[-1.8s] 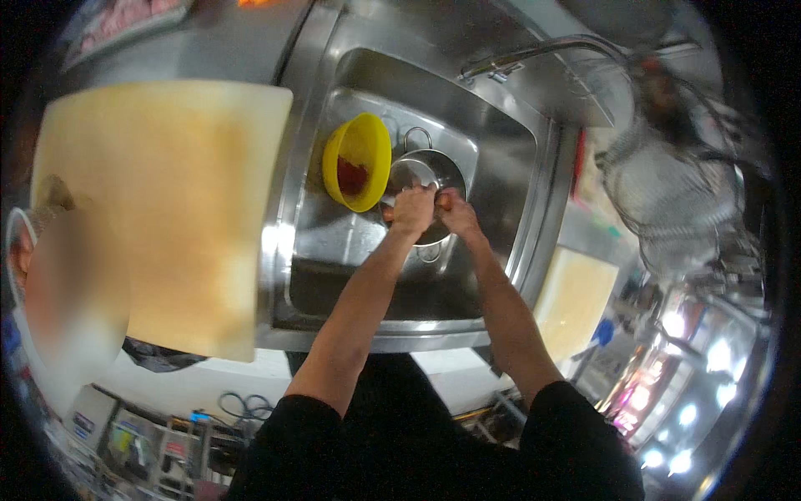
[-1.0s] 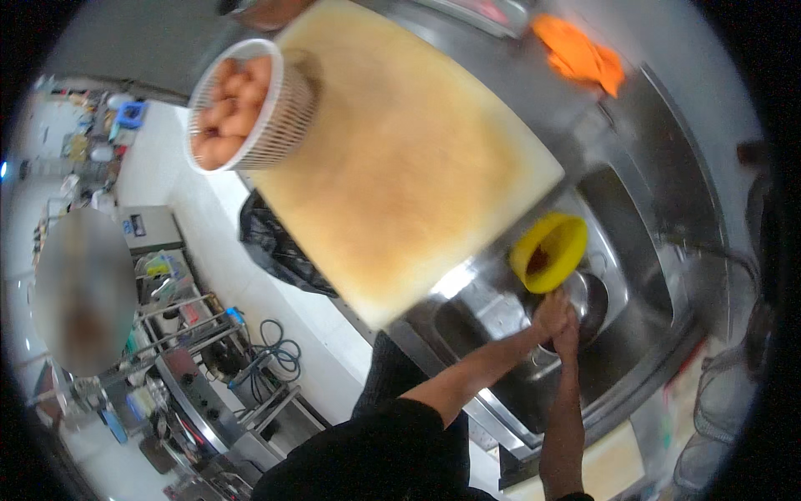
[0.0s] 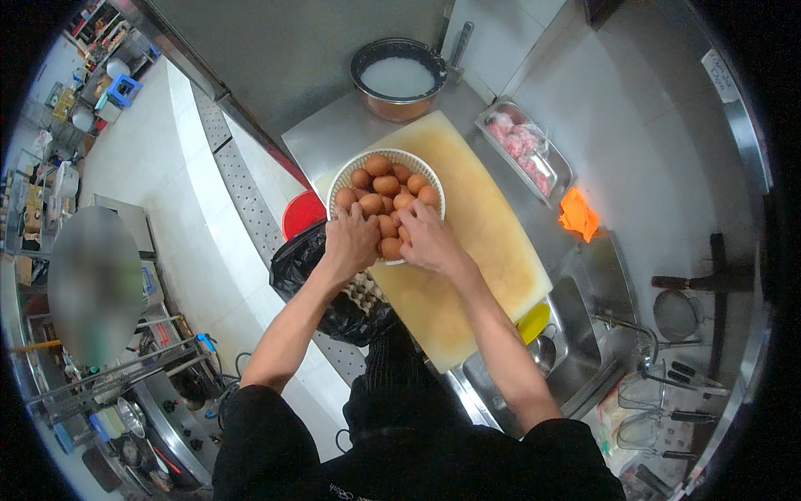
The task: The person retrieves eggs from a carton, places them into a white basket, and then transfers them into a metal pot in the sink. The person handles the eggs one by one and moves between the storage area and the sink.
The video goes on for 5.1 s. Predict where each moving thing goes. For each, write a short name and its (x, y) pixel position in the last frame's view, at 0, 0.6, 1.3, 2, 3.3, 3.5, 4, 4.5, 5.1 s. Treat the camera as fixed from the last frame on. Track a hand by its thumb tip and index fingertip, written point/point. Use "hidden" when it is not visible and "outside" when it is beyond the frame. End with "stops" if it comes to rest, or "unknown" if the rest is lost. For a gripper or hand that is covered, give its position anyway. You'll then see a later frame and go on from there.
handful of brown eggs: (355, 225) (331, 243) (497, 382) (515, 350) hidden hidden hidden hidden hidden
handful of brown eggs: (408, 225) (397, 245) (538, 383) (528, 351) hidden hidden hidden hidden hidden
handful of brown eggs: hidden hidden hidden hidden (358, 191) (358, 194) (366, 196) (468, 358) (518, 356)
handful of brown eggs: hidden hidden hidden hidden (411, 192) (409, 196) (405, 197) (502, 375) (525, 371)
left hand: (371, 242)/(366, 226) (302, 223)/(333, 226) (503, 367)/(501, 376) (523, 350)/(526, 338) (370, 214)/(375, 193) (364, 219)/(373, 197) (373, 203)/(379, 184) (472, 340)/(480, 336) (527, 363)/(532, 357)
right hand: (407, 241)/(403, 223) (372, 249)/(389, 243) (548, 372)/(536, 365) (524, 352)/(535, 344) (405, 207)/(405, 186) (405, 213)/(397, 197) (401, 210)/(400, 180) (513, 369)/(507, 355) (524, 368)/(534, 361)

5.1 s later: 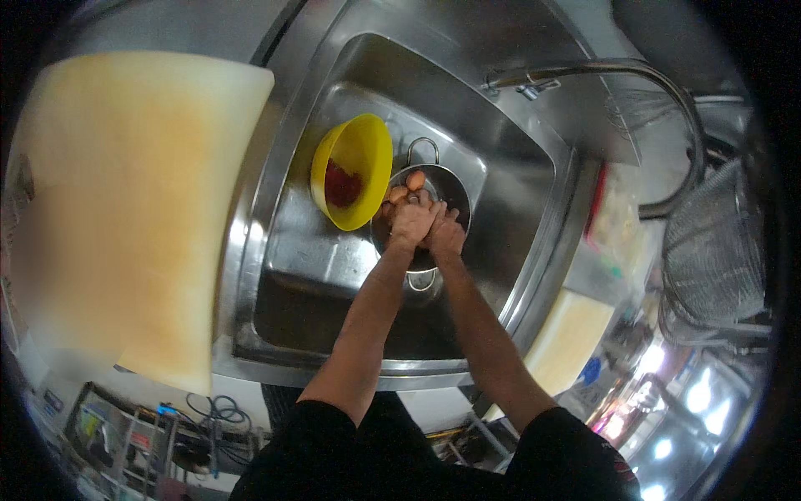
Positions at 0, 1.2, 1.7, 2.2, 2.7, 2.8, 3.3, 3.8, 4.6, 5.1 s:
brown egg: hidden hidden hidden hidden (316, 385) (391, 318) (436, 207) (445, 215) (435, 203) hidden
brown egg: hidden hidden hidden hidden (328, 323) (399, 276) (432, 192) (432, 221) hidden hidden
left hand: (431, 214)/(434, 202) (133, 446)/(113, 421) unknown
right hand: (434, 221)/(443, 203) (331, 322)/(325, 285) unknown

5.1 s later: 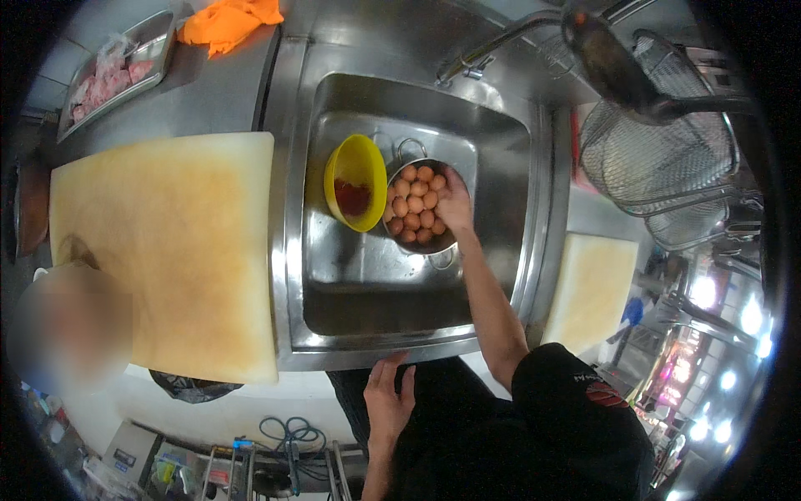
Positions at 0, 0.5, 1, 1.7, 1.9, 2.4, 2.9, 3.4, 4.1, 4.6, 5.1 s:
white plastic egg basket: (70, 319) (70, 319) (70, 319) (70, 319) (70, 319) (70, 319) (70, 319) (70, 319) (79, 320) (383, 403) (536, 459)
yellow plastic bowl: (355, 183) (355, 183) (355, 183) (371, 184) (402, 222) (385, 199) (225, 14) (210, 9) (210, 9) hidden hidden
orange cloth: (229, 23) (229, 23) (229, 23) (229, 23) (226, 15) (212, 109) (141, 128) (147, 132) (147, 132) hidden hidden
left hand: (409, 369)/(404, 353) (398, 374)/(393, 359) (366, 398)/(358, 385) (274, 311)/(260, 278) (276, 31)/(266, 4) (233, 104)/(214, 97) (166, 165)/(136, 143) (154, 394)/(164, 374) (109, 347)/(117, 322) (409, 376)/(413, 350) (508, 447)/(504, 434)
right hand: (443, 186)/(452, 168) (489, 88)/(485, 78) (394, 270)/(402, 254) (405, 225)/(396, 241) (453, 273)/(441, 289) (480, 260)/(467, 277) (279, 16)/(272, 39) (340, 234)/(339, 225) (413, 398)/(420, 385) (452, 421)/(457, 392) (516, 473)/(518, 461)

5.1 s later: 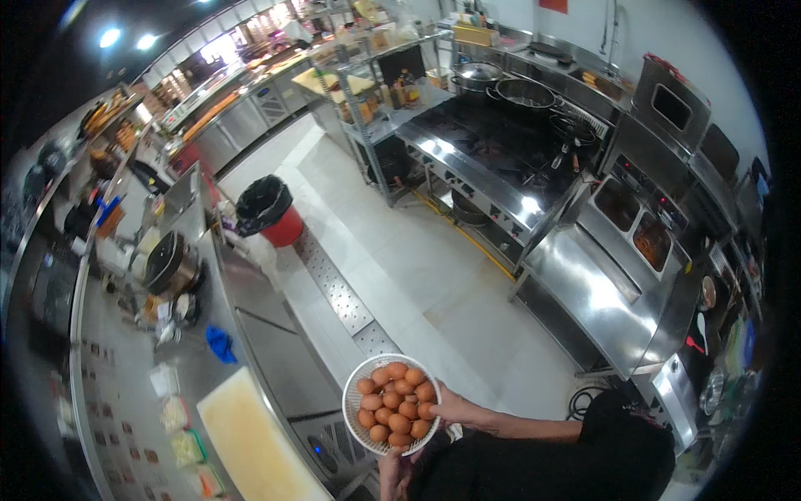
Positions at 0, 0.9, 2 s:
white plastic egg basket: (392, 405) (379, 123) (396, 117)
left hand: (403, 446)/(401, 434) (321, 214)/(318, 215) (338, 211)/(335, 220)
right hand: (427, 410)/(423, 381) (406, 147)/(406, 143) (400, 133)/(403, 134)

